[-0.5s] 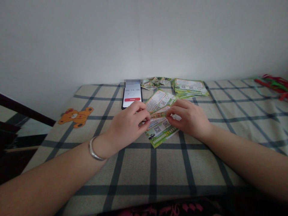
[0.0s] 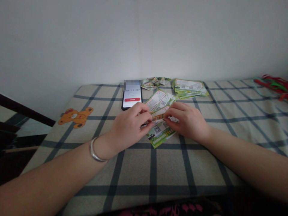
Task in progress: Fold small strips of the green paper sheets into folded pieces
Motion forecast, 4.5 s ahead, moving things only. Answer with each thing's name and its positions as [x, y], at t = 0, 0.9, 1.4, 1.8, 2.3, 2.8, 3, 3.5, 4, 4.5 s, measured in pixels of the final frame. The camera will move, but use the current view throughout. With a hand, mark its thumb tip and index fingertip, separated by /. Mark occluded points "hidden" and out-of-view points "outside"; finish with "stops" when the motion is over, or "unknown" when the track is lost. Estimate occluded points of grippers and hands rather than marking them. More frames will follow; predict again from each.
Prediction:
small folded green printed paper piece: [158, 118] [157, 122] [158, 115] [157, 116] [158, 119] [160, 118] [160, 115] [161, 111] [156, 116] [157, 120]
left hand: [151, 123]/[149, 121] [152, 123]/[149, 123] [149, 118]/[150, 118] [150, 118]/[150, 117] [150, 121]/[151, 120] [152, 127]/[161, 120] [150, 125]/[160, 115] [153, 126]/[161, 111] [150, 120]/[151, 113] [152, 122]/[149, 124]
right hand: [167, 118]/[167, 119] [163, 123]/[163, 124] [167, 118]/[166, 120] [165, 118]/[164, 115] [166, 119]/[165, 119] [164, 119]/[165, 117] [163, 117]/[162, 113] [163, 118]/[162, 111] [164, 120]/[158, 117] [163, 121]/[163, 121]

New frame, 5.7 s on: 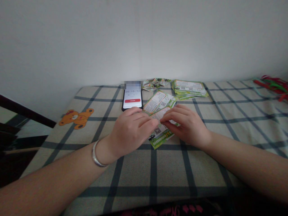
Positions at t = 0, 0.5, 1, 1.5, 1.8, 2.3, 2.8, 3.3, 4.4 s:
left hand: [155, 125]/[155, 125] [154, 123]/[153, 125] [155, 122]/[152, 123] [152, 124]/[152, 125] [154, 125]/[151, 127] [156, 126]/[151, 130] [156, 126]/[150, 129] stops

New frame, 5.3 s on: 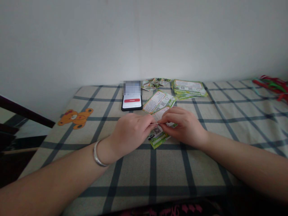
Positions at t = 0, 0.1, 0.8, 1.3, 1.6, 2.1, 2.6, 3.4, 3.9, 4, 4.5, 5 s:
left hand: [157, 125]/[151, 125] [155, 123]/[151, 125] [154, 123]/[152, 123] [151, 122]/[154, 121] [153, 123]/[154, 123] [154, 124]/[154, 125] [154, 125]/[154, 126] [155, 123]/[156, 124] [156, 124]/[155, 126] [154, 124]/[154, 126] [153, 122]/[153, 125] [150, 121]/[152, 123]
right hand: [162, 124]/[161, 126] [163, 124]/[162, 126] [167, 123]/[167, 124] [167, 121]/[166, 123] [165, 123]/[164, 124] [163, 122]/[165, 127] [160, 127]/[163, 129] [161, 125]/[162, 126] [161, 127]/[162, 127] [161, 126]/[162, 127] [163, 126]/[160, 125] [164, 124]/[159, 123]

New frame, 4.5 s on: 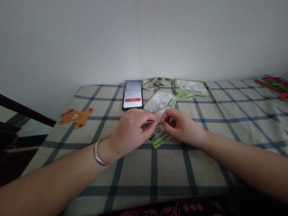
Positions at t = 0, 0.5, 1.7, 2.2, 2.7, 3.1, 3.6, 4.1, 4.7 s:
small folded green printed paper piece: [159, 123] [158, 121] [158, 115] [155, 116] [155, 121] [154, 120] [154, 119] [154, 119] [157, 120]
left hand: [154, 122]/[154, 124] [152, 120]/[153, 122] [152, 121]/[151, 120] [150, 119]/[152, 111] [149, 118]/[157, 114] [148, 118]/[153, 115] [149, 119]/[152, 112] [148, 117]/[150, 116] [151, 120]/[155, 119]
right hand: [164, 126]/[162, 125] [165, 123]/[160, 123] [169, 114]/[167, 115] [165, 121]/[159, 118] [163, 121]/[156, 116] [163, 125]/[156, 121] [162, 130]/[156, 122] [163, 124]/[162, 122] [165, 120]/[165, 122]

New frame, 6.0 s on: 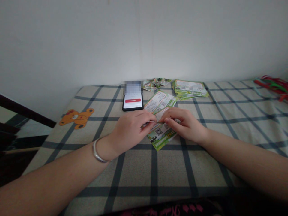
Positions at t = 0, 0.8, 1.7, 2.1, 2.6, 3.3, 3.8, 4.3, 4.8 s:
small folded green printed paper piece: [158, 122] [159, 124] [159, 125] [159, 125] [160, 124] [159, 124] [159, 122] [156, 119] [160, 115]
left hand: [154, 122]/[154, 124] [155, 124]/[155, 126] [156, 125]/[156, 127] [156, 124]/[156, 126] [154, 123]/[155, 125] [154, 123]/[156, 125] [153, 121]/[155, 122] [150, 117]/[153, 111] [151, 118]/[158, 111]
right hand: [164, 121]/[163, 127] [162, 125]/[164, 127] [163, 128]/[163, 128] [164, 127]/[164, 127] [166, 127]/[165, 126] [165, 126]/[163, 126] [168, 124]/[164, 125] [167, 120]/[167, 122] [168, 112]/[171, 114]

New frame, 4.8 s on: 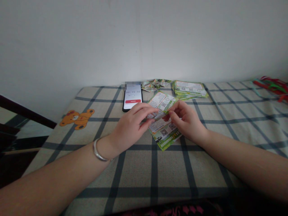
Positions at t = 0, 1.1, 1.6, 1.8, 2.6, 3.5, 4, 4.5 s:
left hand: [151, 118]/[158, 111] [154, 122]/[153, 113] [156, 123]/[157, 110] [158, 127]/[157, 107] [158, 124]/[157, 110] [154, 122]/[157, 112] [154, 123]/[159, 113] [153, 125]/[160, 116]
right hand: [167, 113]/[171, 114] [162, 120]/[162, 112] [161, 119]/[160, 111] [161, 120]/[161, 111] [161, 122]/[158, 111] [163, 119]/[161, 116] [165, 120]/[160, 116] [165, 122]/[159, 117]

